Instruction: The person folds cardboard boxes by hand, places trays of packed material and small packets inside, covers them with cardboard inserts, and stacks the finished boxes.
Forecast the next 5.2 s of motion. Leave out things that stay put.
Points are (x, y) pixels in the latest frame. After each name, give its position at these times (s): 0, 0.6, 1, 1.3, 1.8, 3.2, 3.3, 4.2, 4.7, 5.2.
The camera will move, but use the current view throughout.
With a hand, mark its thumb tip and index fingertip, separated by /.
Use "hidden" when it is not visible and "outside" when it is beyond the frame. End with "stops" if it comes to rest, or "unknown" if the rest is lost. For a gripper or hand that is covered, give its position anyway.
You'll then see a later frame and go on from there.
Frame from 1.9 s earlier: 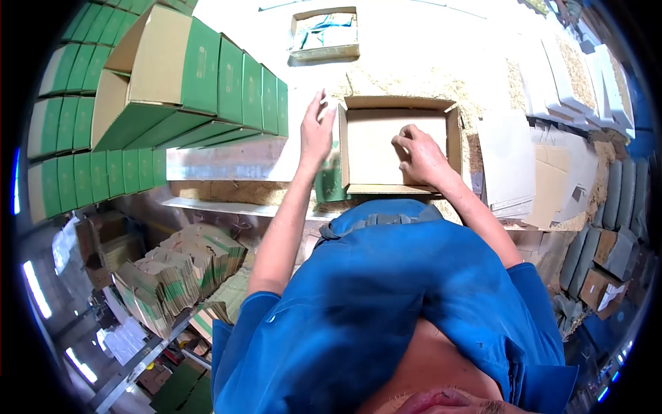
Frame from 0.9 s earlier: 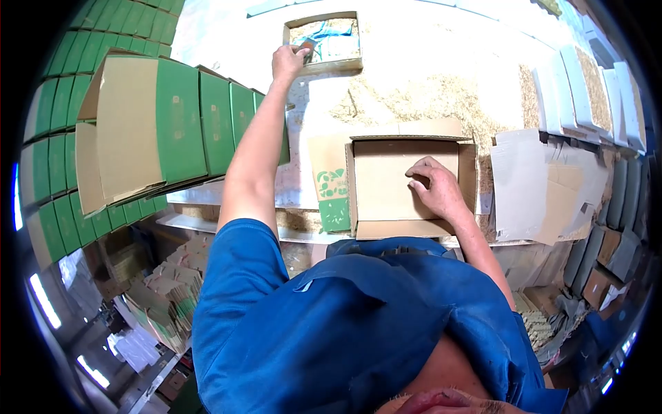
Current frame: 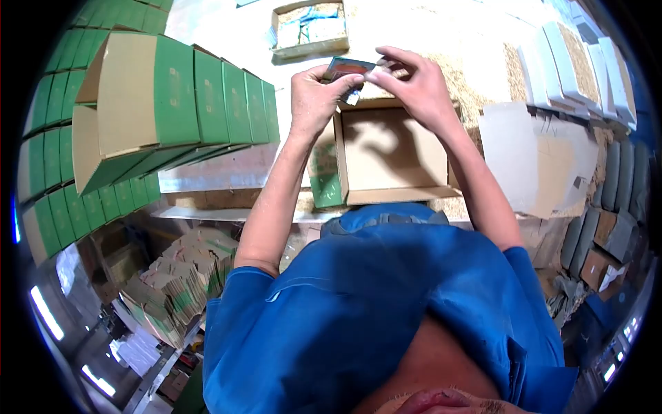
bunch of small colorful packets: (352, 76) (387, 128) (399, 157) (399, 157) (407, 160) (408, 158) (409, 162) (408, 158) (412, 162) (412, 164)
left hand: (361, 78)/(358, 72) (368, 122)/(366, 109) (379, 133)/(380, 123) (379, 138)/(379, 135) (384, 133)/(386, 134) (391, 133)/(392, 130) (388, 135)/(389, 132) (382, 127)/(387, 126) (380, 128)/(378, 129) (386, 132)/(384, 130)
right hand: (374, 75)/(379, 55) (399, 104)/(394, 104) (398, 133)/(393, 130) (393, 133)/(402, 140) (398, 125)/(400, 134) (405, 125)/(406, 122) (403, 127)/(402, 124) (403, 126)/(403, 123) (408, 129)/(409, 128) (405, 128)/(405, 123)

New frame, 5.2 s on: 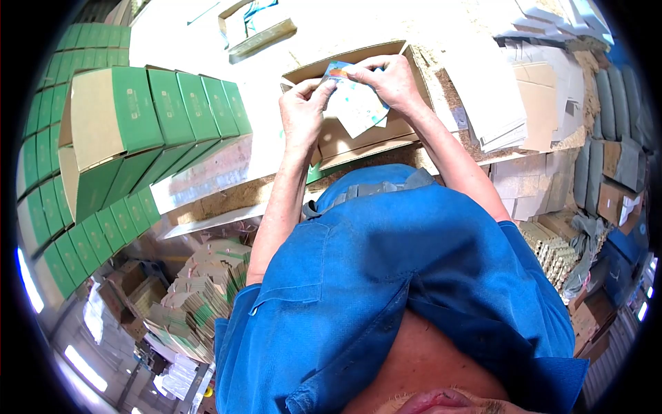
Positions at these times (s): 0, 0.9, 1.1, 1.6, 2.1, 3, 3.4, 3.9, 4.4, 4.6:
bunch of small colorful packets: (355, 101) (359, 98) (371, 95) (331, 51) (363, 115) (347, 108) (345, 115) (359, 126) (368, 115) (357, 90)
small colorful packet: hidden (320, 71) (316, 70) (265, 42) (222, 28) hidden hidden hidden hidden hidden
left hand: (332, 85)/(331, 85) (304, 73)/(313, 71) (305, 74)/(307, 75) (263, 49)/(264, 44) (209, 36)/(204, 34) (248, 39)/(244, 28) (308, 87)/(314, 70) (326, 114)/(331, 100) (325, 108)/(321, 108) (316, 80)/(312, 80)
right hand: (350, 76)/(351, 72) (353, 68)/(352, 70) (360, 63)/(360, 69) (316, 23)/(322, 29) (338, 92)/(346, 95) (354, 86)/(356, 84) (340, 94)/(343, 90) (353, 110)/(351, 102) (365, 100)/(363, 91) (359, 70)/(355, 61)

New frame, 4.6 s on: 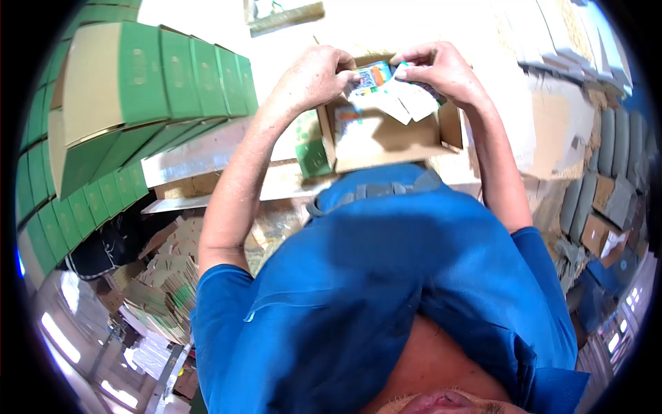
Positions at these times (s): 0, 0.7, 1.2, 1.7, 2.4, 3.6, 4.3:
green and brown cardboard box: (389, 119) (389, 119) (389, 119) (385, 111) (369, 115) (66, 127) (61, 109)
bunch of small colorful packets: (391, 93) outside stops
left hand: (353, 75)/(346, 74) outside/(258, 1) (294, 64)/(290, 53) (356, 120)/(330, 89) (329, 127)/(317, 97) (72, 194)/(66, 178) (74, 181)/(73, 162)
right hand: (400, 74)/(396, 64) outside outside (421, 110)/(437, 82) (425, 124)/(422, 109) (59, 115)/(112, 86) (56, 114)/(108, 70)

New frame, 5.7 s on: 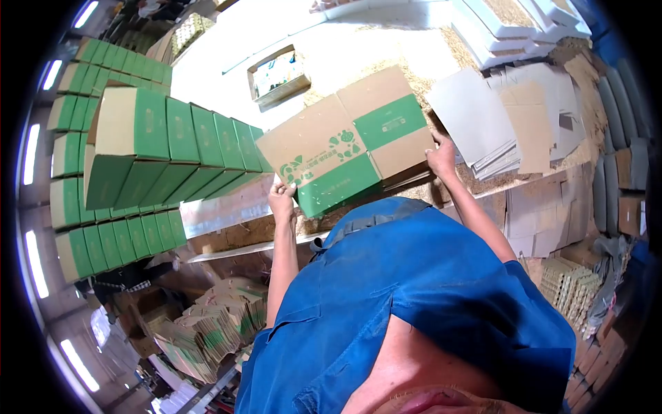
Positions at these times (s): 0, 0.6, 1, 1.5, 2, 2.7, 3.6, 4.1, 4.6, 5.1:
green and brown cardboard box: (346, 142) (346, 144) (349, 149) (355, 149) (339, 145) (330, 146) (328, 166) (340, 152) (366, 152) (377, 147)
left hand: (294, 185)/(287, 180) (289, 182)/(283, 171) (286, 176)/(290, 173) (299, 176)/(299, 169) (283, 155)/(271, 121) (338, 178)/(322, 159) (323, 161)/(304, 143) (303, 144)/(300, 135) (290, 152)/(304, 158) (311, 147)/(325, 147)
right hand: (427, 149)/(428, 130) (442, 91)/(433, 87) (428, 89)/(435, 77) (432, 93)/(437, 74) (399, 103)/(378, 76) (372, 113)/(370, 100) (384, 141)/(372, 128) (392, 131)/(398, 115) (399, 171)/(397, 141) (374, 106)/(391, 103)

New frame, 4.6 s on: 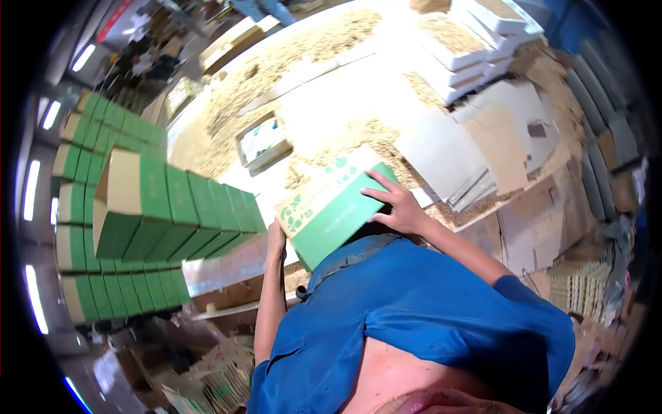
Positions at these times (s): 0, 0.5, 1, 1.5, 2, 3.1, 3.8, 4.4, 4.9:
green and brown cardboard box: (339, 207) (345, 202) (346, 199) (347, 197) (347, 203) (349, 217) (344, 210) (337, 203) (347, 199)
white foam tray of husks: (451, 39) (451, 39) (447, 38) (450, 39) (450, 54) (342, 190) (336, 203) (340, 207) (347, 206)
left hand: (278, 213)/(292, 217) (295, 207)/(308, 206) (309, 223)/(307, 220) (309, 221)/(305, 217) (306, 222)/(302, 219) (300, 211)/(308, 207) (293, 210)/(306, 208) (292, 212)/(304, 216) (296, 210)/(308, 219)
right hand: (372, 219)/(365, 192) (346, 164)/(361, 158) (459, 49)/(467, 58) (460, 55)/(463, 61) (468, 62)/(467, 72) (381, 174)/(378, 172) (358, 192)/(364, 179) (371, 191)/(372, 191) (418, 160)/(428, 135)

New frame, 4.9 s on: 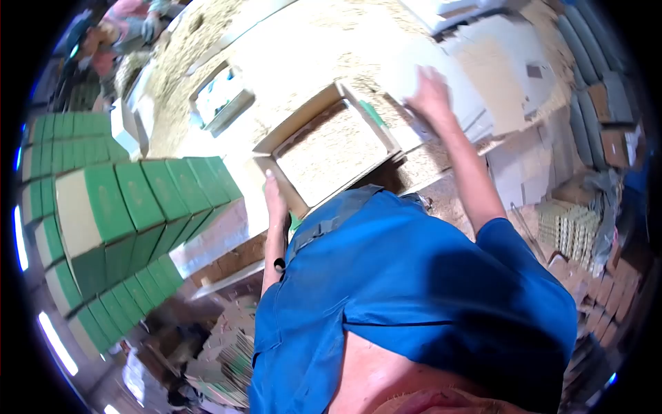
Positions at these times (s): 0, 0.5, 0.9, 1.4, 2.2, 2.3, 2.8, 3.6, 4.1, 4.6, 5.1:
green and brown cardboard box: (326, 150) (322, 152) (322, 152) (322, 152) (322, 152) (322, 152) (322, 152) (318, 158) (259, 111) (61, 240) (71, 279)
small colorful packet: hidden hidden (216, 98) (218, 98) (292, 142) (305, 140) (330, 154) (330, 154) (330, 154) hidden hidden
flat cardboard insert sheet: (434, 91) (428, 79) (476, 44) (334, 89) (324, 156) (324, 156) (324, 156) (324, 156) (324, 156) hidden hidden
left hand: (269, 172)/(284, 178) (225, 116)/(216, 109) (224, 101)/(215, 98) (219, 98)/(218, 100) (268, 157)/(260, 144) (287, 158)/(280, 143) (289, 170)/(276, 146) (300, 181)/(281, 162) (161, 267)/(150, 261) (93, 296)/(88, 285) (106, 295)/(99, 285)
right hand: (407, 99)/(417, 69) (423, 100)/(423, 83) (496, 64)/(493, 51) (345, 66)/(345, 46) (293, 136)/(281, 131) (304, 128)/(285, 123) (388, 123)/(382, 111) (355, 138)/(357, 126) (319, 93)/(305, 95) (40, 184)/(52, 173) (67, 249)/(90, 217)

